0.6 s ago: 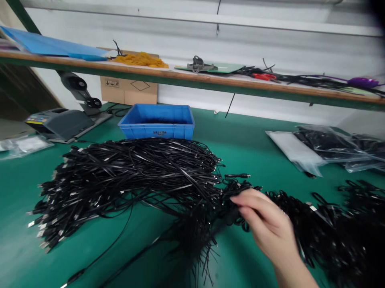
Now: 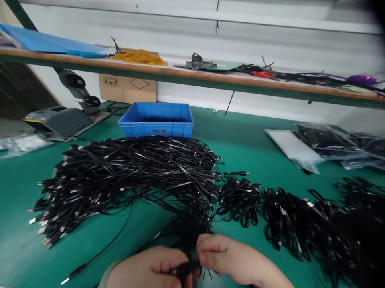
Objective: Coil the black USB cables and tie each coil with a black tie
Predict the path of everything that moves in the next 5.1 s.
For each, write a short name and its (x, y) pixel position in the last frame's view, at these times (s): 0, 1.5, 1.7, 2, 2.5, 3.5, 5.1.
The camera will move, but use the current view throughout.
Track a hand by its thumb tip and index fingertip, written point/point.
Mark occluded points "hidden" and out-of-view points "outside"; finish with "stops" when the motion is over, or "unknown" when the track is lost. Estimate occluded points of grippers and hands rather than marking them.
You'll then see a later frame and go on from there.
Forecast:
black USB cable: (185, 270) (180, 233) (178, 231) (188, 233) (202, 229) (197, 241) hidden
black USB cable: hidden (135, 255) (135, 255) (135, 255) (135, 255) (135, 255) (213, 235)
black twist tie: hidden hidden (205, 225) (196, 232) (194, 232) (199, 229) hidden
left hand: (188, 280)/(187, 282) (186, 221)/(185, 231) (184, 219)/(184, 229) (190, 223)/(188, 234) (197, 229)/(196, 243) (196, 236)/(199, 236) (208, 255)/(214, 265)
right hand: (198, 260)/(195, 272) (203, 226)/(199, 228) (210, 226)/(207, 229) (201, 235)/(200, 233) (197, 243)/(194, 230) (205, 232)/(201, 238) (216, 212)/(204, 205)

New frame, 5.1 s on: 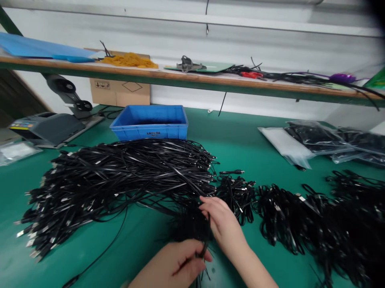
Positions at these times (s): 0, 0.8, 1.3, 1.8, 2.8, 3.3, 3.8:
black USB cable: (207, 236) (198, 254) (198, 248) (181, 243) (199, 233) (191, 238) (193, 236)
black twist tie: hidden hidden hidden (202, 211) (190, 236) (196, 227) (199, 230)
left hand: (203, 256)/(209, 267) (198, 269)/(198, 287) (196, 253)/(202, 262) (187, 233)/(187, 244) (196, 230)/(198, 236) (183, 221)/(199, 247) (190, 247)/(203, 242)
right hand: (211, 213)/(199, 207) (202, 265)/(191, 245) (203, 245)/(201, 238) (208, 210)/(202, 215) (192, 252)/(183, 230) (202, 225)/(194, 228) (200, 232)/(197, 237)

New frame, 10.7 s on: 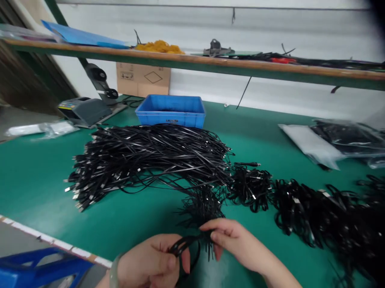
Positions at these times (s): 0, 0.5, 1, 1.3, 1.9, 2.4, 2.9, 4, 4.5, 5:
black USB cable: (189, 244) (193, 247) (201, 247) (182, 228) (196, 221) (198, 233) (186, 233) hidden hidden hidden
black USB cable: hidden hidden hidden hidden hidden hidden hidden (179, 190) (206, 208) (168, 219)
black twist tie: hidden hidden hidden (215, 223) (185, 228) (190, 230) (190, 228) hidden hidden hidden
left hand: (177, 258)/(187, 270) (191, 220)/(185, 236) (202, 249)/(204, 262) (190, 225)/(189, 236) (188, 232)/(194, 231) (193, 228)/(187, 243) (181, 224)/(191, 226) (182, 194)/(186, 186) (169, 224)/(168, 230) (169, 211)/(176, 210)
right hand: (211, 230)/(202, 232) (207, 239)/(199, 236) (204, 221)/(203, 219) (218, 221)/(218, 225) (189, 234)/(198, 209) (192, 241)/(186, 225) (196, 233)/(190, 239) (250, 188)/(264, 176) (240, 210)/(233, 212) (203, 224)/(195, 222)

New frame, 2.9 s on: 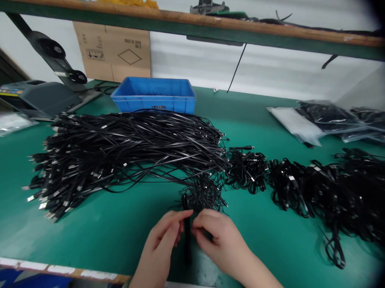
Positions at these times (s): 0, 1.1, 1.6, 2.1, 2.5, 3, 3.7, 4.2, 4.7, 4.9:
black USB cable: hidden (174, 184) (211, 200) (165, 218) (190, 234) (185, 230) (195, 206) (201, 221) (189, 222) (199, 234)
black twist tie: hidden hidden hidden hidden hidden (196, 202) (184, 211) (193, 223) (194, 214) (194, 218)
left hand: (181, 222)/(192, 221) (179, 187)/(182, 178) (167, 226)/(166, 232) (165, 211)/(173, 206) (183, 233)/(179, 246) (192, 224)/(193, 236) (188, 219)/(194, 218) (195, 214)/(192, 234) (184, 205)/(198, 237) (189, 210)/(193, 209)
right hand: (198, 228)/(193, 236) (252, 172)/(266, 158) (255, 199)/(246, 202) (206, 218)/(197, 217) (201, 235)/(194, 238) (198, 203)/(199, 204) (183, 215)/(189, 205) (195, 228)/(185, 219) (199, 214)/(192, 216) (200, 219)/(196, 227)

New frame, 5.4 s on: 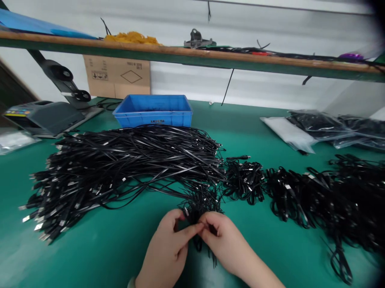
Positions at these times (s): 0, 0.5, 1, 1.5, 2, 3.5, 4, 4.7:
black USB cable: (195, 226) (195, 224) (240, 176) hidden hidden hidden hidden hidden
black USB cable: hidden hidden (177, 177) (214, 203) (177, 201) (188, 239) (180, 229) (197, 229)
black twist tie: hidden hidden hidden hidden hidden hidden (220, 223) (187, 232)
left hand: (182, 238)/(204, 226) (194, 224)/(198, 232) (173, 178)/(171, 177) (168, 247)/(168, 254) (148, 229)/(157, 209) (194, 230)/(195, 244) (185, 223)/(183, 241) (192, 236)/(193, 237)
right hand: (201, 231)/(203, 237) (203, 233)/(201, 240) (238, 177)/(237, 167) (256, 165)/(242, 157) (189, 236)/(188, 241) (214, 208)/(217, 211) (224, 220)/(225, 227) (193, 239)/(197, 222)

